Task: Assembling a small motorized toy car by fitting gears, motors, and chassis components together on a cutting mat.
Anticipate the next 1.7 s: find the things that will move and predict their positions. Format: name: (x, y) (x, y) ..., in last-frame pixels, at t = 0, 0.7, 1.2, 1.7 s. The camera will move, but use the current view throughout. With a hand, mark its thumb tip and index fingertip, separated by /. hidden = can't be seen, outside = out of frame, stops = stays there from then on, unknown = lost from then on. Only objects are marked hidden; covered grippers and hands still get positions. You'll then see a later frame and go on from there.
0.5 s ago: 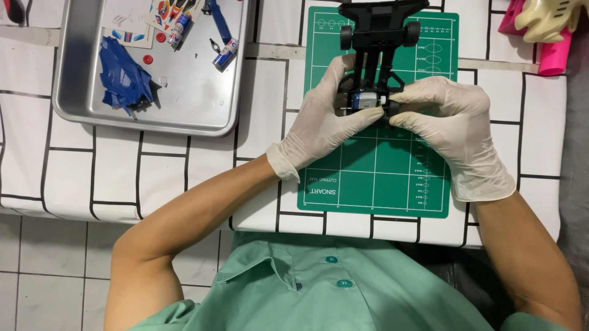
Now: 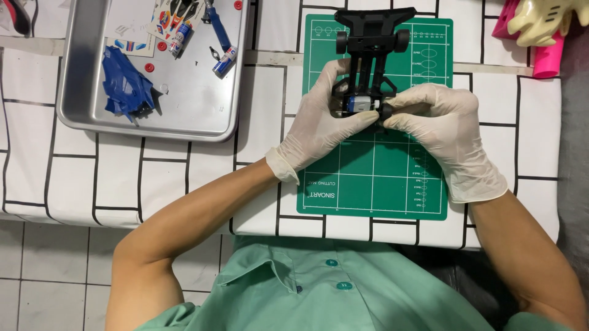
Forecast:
black toy car chassis: (370, 64) (361, 65) (358, 67) (349, 78)
left hand: (379, 113)/(360, 69) (375, 110)/(358, 68) (370, 107)/(350, 61) (358, 112)/(332, 80)
right hand: (382, 122)/(392, 103) (379, 121)/(385, 101) (371, 116)/(379, 95) (373, 121)/(371, 101)

